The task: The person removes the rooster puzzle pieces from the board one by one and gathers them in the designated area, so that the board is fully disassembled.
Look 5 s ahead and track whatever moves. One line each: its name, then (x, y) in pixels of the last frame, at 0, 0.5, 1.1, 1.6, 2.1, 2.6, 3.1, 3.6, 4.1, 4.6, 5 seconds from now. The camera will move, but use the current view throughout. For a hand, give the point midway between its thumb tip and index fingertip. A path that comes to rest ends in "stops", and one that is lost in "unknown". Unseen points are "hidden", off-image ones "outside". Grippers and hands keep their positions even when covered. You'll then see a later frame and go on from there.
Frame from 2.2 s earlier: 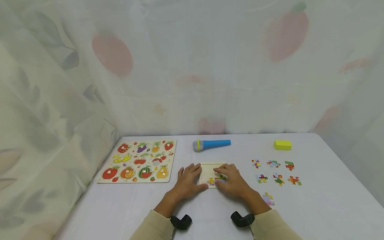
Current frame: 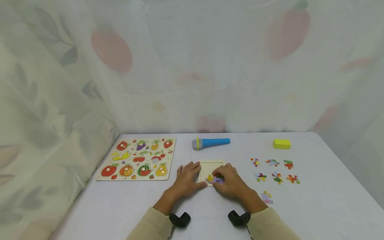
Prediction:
yellow and lilac jigsaw piece: (212, 179) (213, 177) (217, 171) (229, 174) (253, 178) (273, 185) (284, 191) (285, 197) stops
right hand: (209, 181) (209, 178) (214, 171) (228, 174) (253, 180) (273, 186) (284, 193) (284, 197) (285, 195) (279, 189) (266, 180)

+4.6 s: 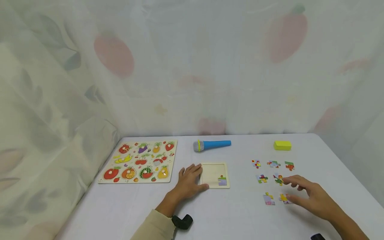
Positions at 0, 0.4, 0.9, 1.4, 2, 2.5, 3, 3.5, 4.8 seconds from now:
green and lilac corner jigsaw piece: (222, 181) (222, 181) (222, 181) (222, 181) (222, 181) (222, 180) (223, 181) (222, 181) (235, 179)
right hand: (281, 190) (267, 182) (240, 172) (222, 167) (217, 176) (215, 180) (215, 183) (215, 183) (229, 179)

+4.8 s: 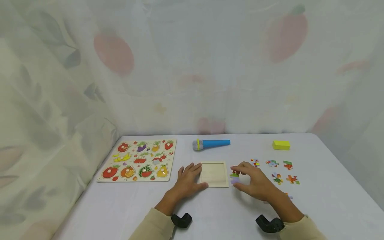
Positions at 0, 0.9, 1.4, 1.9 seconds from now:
green and lilac corner jigsaw piece: (235, 178) (280, 186) (296, 192) (303, 197)
right hand: (228, 178) (274, 186) (291, 191) (296, 193)

